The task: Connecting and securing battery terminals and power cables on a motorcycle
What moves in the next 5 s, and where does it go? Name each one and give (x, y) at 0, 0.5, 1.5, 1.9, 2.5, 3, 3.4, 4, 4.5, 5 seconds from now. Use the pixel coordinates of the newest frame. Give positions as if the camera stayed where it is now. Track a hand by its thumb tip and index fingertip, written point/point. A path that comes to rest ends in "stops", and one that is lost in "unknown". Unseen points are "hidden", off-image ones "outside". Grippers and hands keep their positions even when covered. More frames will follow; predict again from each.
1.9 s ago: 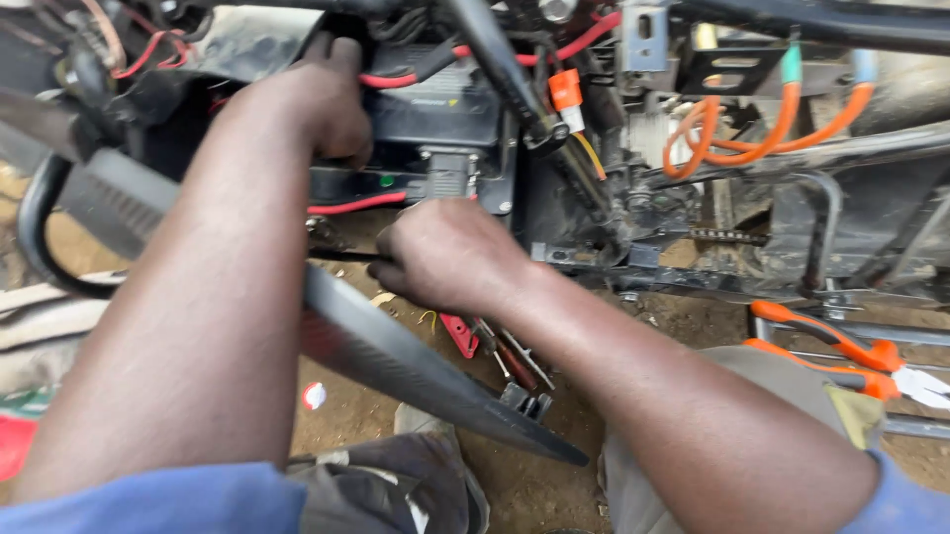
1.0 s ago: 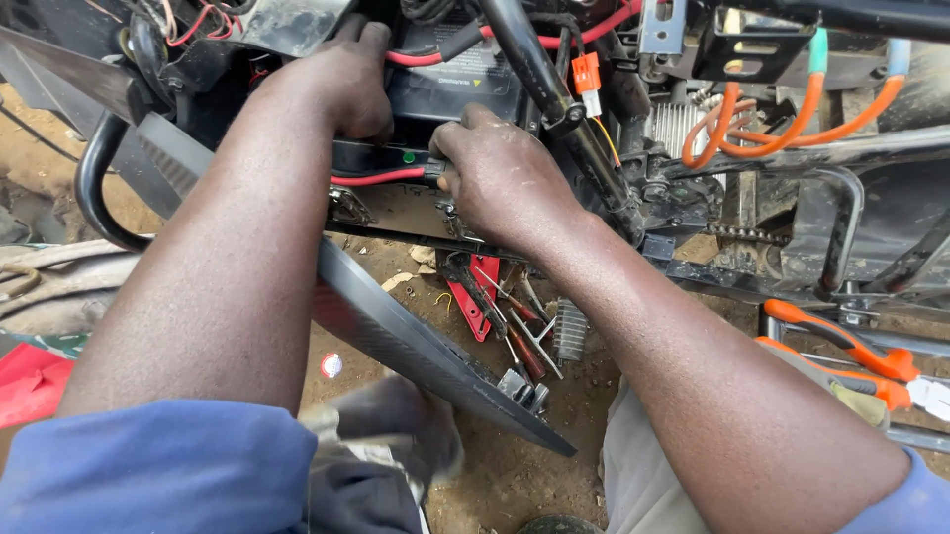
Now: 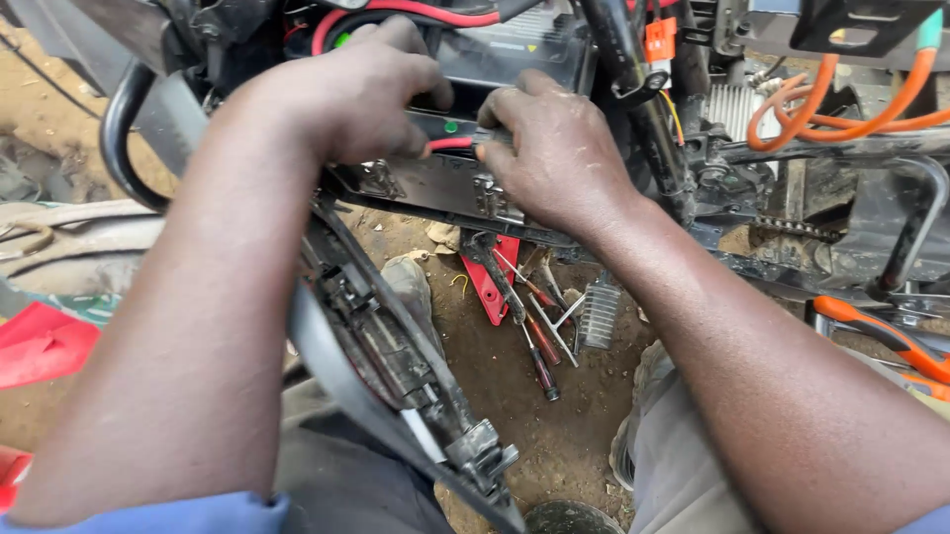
red and black battery cable with plug: (442, 145) (414, 143) (416, 110) (412, 119) (411, 113) (412, 122) stops
left hand: (416, 152)/(448, 108) (378, 167)/(402, 150) (397, 111)/(342, 62) (372, 115)/(373, 120) (385, 91)/(352, 93) (375, 100)/(348, 110) (391, 94)/(355, 105) (398, 90)/(359, 101) (390, 90)/(361, 83) (394, 93)/(364, 89)
right hand: (487, 143)/(489, 125) (487, 148)/(483, 124) (475, 166)/(507, 86) (471, 163)/(504, 86) (475, 165)/(504, 83) (478, 164)/(504, 86) (482, 166)/(502, 88) (491, 165)/(500, 89) (488, 165)/(497, 85) (481, 165)/(499, 87)

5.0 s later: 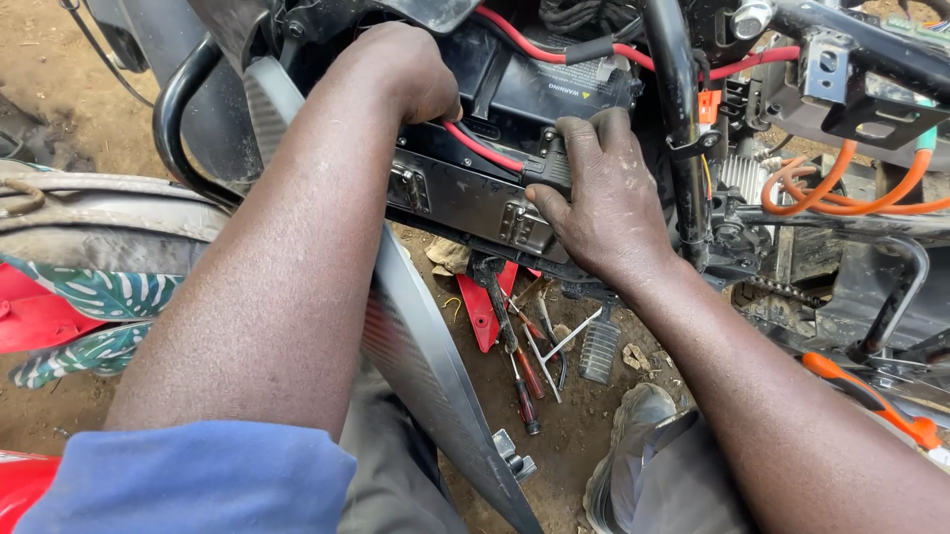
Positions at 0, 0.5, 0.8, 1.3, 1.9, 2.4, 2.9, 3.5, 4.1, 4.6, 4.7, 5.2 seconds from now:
left hand: (457, 117)/(426, 109) (452, 106)/(425, 100) (450, 110)/(416, 124) (457, 113)/(415, 113) (459, 109)/(414, 129) (458, 112)/(410, 127) (458, 112)/(413, 127) (457, 109)/(415, 117) (458, 111)/(414, 125) stops
right hand: (530, 195)/(561, 128) (556, 190)/(537, 141) (555, 207)/(531, 137) (517, 168)/(527, 169) (527, 175)/(542, 169) (527, 178)/(531, 162) (534, 175)/(533, 154) (539, 180)/(535, 157) (536, 185)/(534, 155) (542, 184)/(535, 157) (540, 185)/(535, 156) (535, 188)/(533, 157)

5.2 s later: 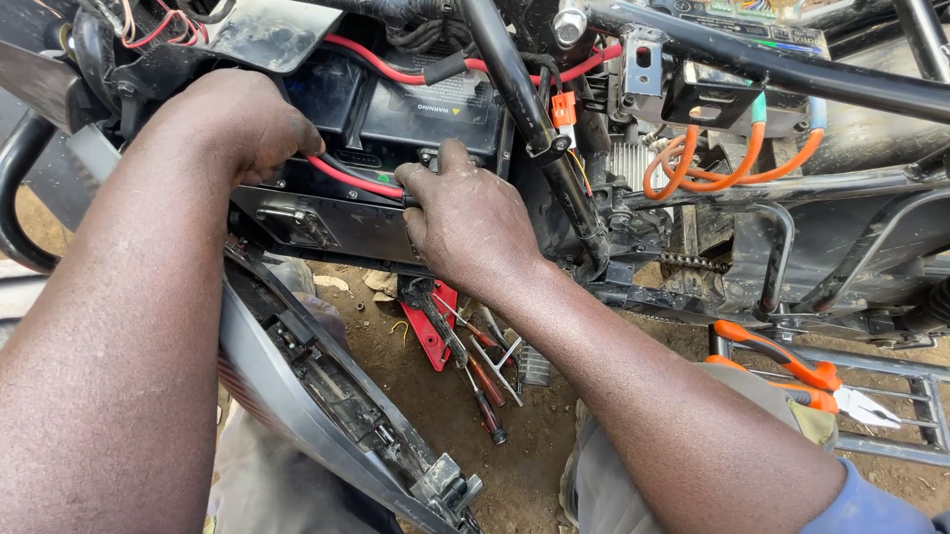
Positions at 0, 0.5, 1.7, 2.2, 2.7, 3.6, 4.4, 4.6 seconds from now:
left hand: (324, 150)/(274, 175) (324, 151)/(271, 170) (322, 147)/(267, 169) (305, 155)/(275, 173) (309, 154)/(266, 171) (321, 148)/(273, 168) stops
right hand: (412, 214)/(406, 182) (413, 213)/(407, 183) (425, 161)/(500, 71) (437, 168)/(492, 75) (434, 169)/(486, 88) (410, 185)/(441, 87) (417, 164)/(467, 95) (397, 159)/(442, 17)

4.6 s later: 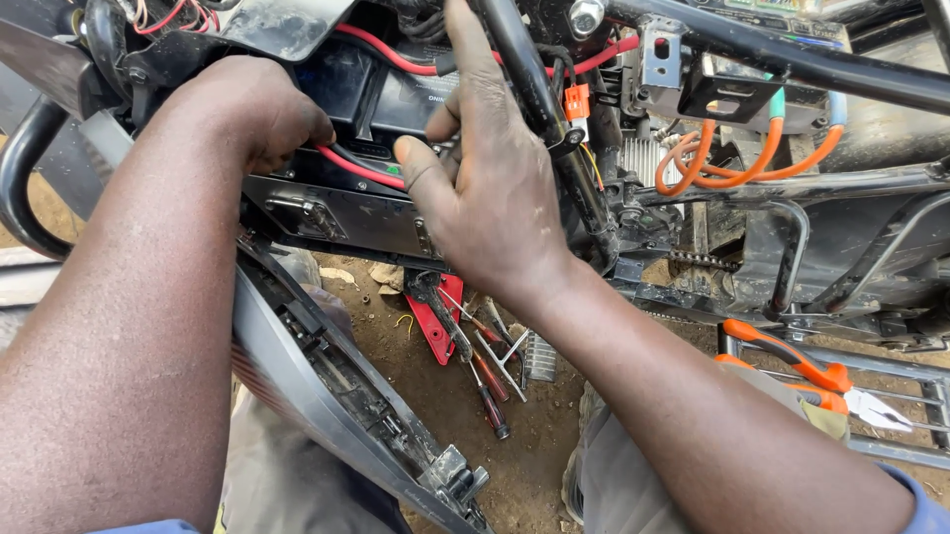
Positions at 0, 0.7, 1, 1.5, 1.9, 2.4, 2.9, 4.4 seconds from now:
red and black battery cable with plug: (347, 166) (345, 166) (343, 166) (343, 168) (349, 165) (417, 70) (428, 102) (435, 102)
left hand: (337, 138)/(285, 158) (273, 145)/(318, 143) (322, 136)/(281, 158) (307, 137)/(288, 157) (304, 122)/(291, 127) (379, 92)/(383, 63) (393, 156)/(437, 123) (416, 156)/(427, 119)
right hand: (412, 151)/(461, 5) (440, 216)/(427, 140) (437, 240)/(427, 158) (438, 243)/(425, 161) (424, 209)/(415, 143) (419, 160)/(457, 86) (420, 140)/(456, 83) (412, 148)/(418, 80)

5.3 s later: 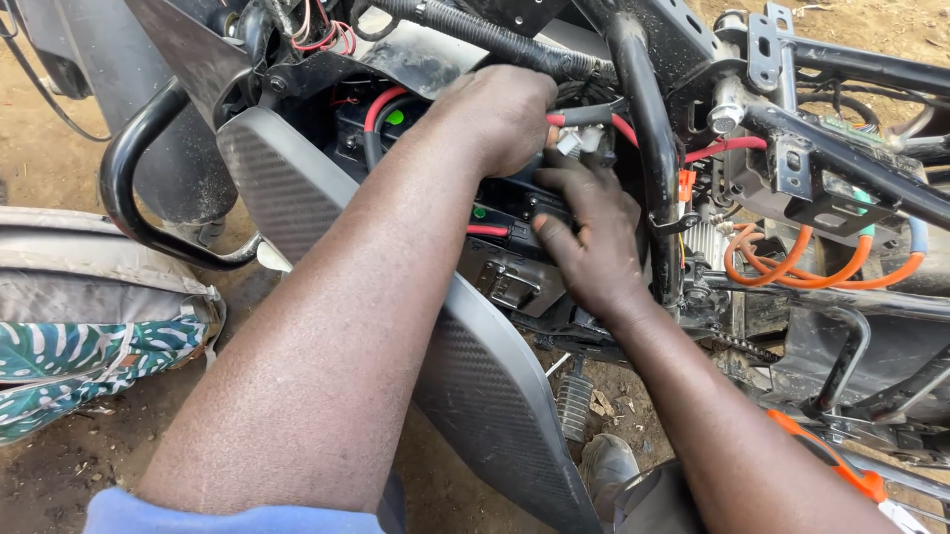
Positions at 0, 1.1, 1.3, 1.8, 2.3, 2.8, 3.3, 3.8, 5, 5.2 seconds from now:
red and black battery cable with plug: (560, 119) (559, 126) (561, 121) (566, 113) (558, 115) (553, 122) (558, 121) (557, 119) (544, 130) (545, 129)
left hand: (554, 139)/(538, 127) (524, 127)/(539, 133) (528, 136)/(525, 136) (539, 118)/(527, 117) (550, 131)/(551, 128) (544, 135)/(548, 129) (541, 127)/(550, 127) (538, 133)/(547, 117) (534, 142)/(540, 137) (533, 148)/(541, 141)
right hand: (535, 220)/(535, 178) (561, 194)/(552, 172) (543, 210)/(542, 167) (538, 215)/(540, 166) (534, 220)/(538, 162) (533, 219)/(539, 160) (536, 218)/(538, 159) (531, 220)/(538, 163) (537, 218)/(546, 156) (535, 217)/(544, 156)

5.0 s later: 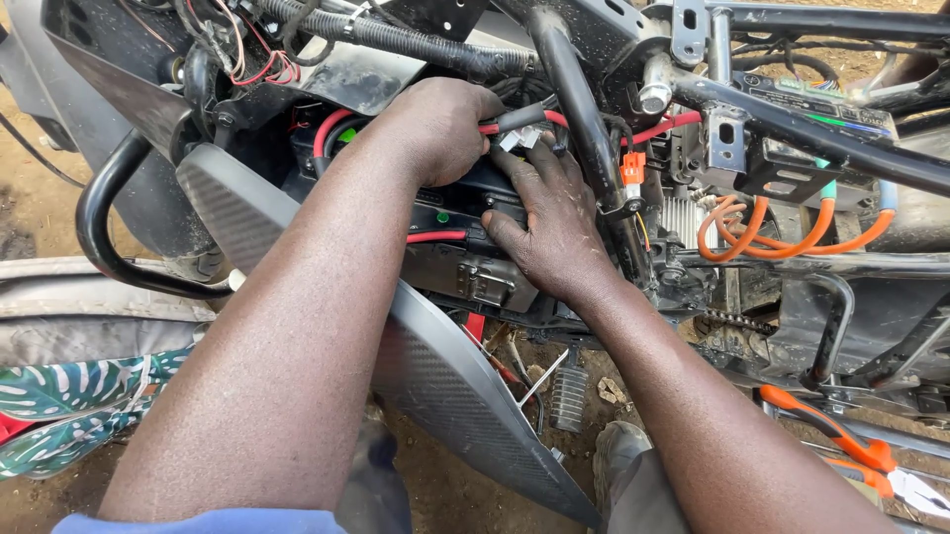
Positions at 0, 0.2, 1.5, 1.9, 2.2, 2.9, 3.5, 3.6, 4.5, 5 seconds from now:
left hand: (481, 143)/(489, 136) (480, 149)/(491, 140) (472, 144)/(498, 136) (471, 142)/(496, 136) (472, 144)/(494, 137) (474, 143)/(495, 134) (476, 143)/(495, 134) (478, 144)/(495, 133) (479, 144)/(508, 128) (502, 139)/(495, 120)

